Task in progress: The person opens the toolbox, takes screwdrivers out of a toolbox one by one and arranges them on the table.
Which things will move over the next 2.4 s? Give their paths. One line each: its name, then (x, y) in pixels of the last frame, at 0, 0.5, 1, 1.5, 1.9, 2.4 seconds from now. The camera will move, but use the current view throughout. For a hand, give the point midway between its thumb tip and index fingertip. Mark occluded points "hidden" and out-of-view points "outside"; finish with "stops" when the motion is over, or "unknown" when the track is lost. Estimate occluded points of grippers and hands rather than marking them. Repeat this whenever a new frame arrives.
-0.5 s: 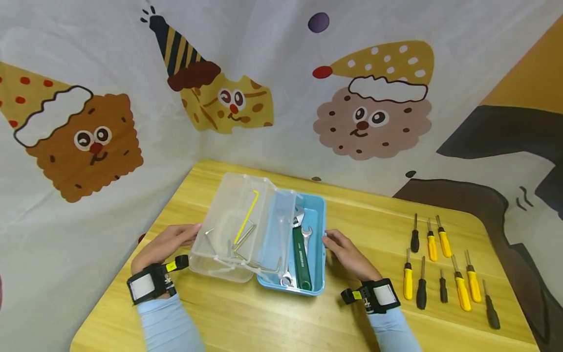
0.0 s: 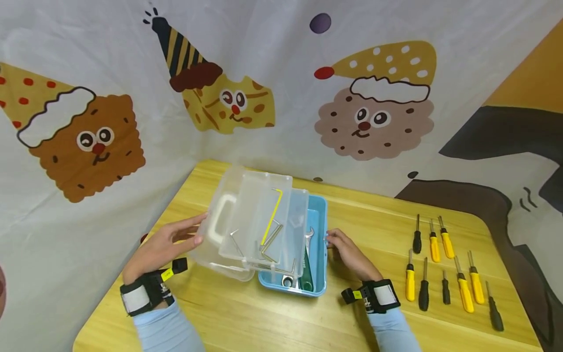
blue toolbox with translucent lid: (267, 230) (286, 232) (294, 238) (295, 238) (295, 238) hidden
left hand: (208, 228) (274, 241) (271, 220) (277, 219) (277, 221) unknown

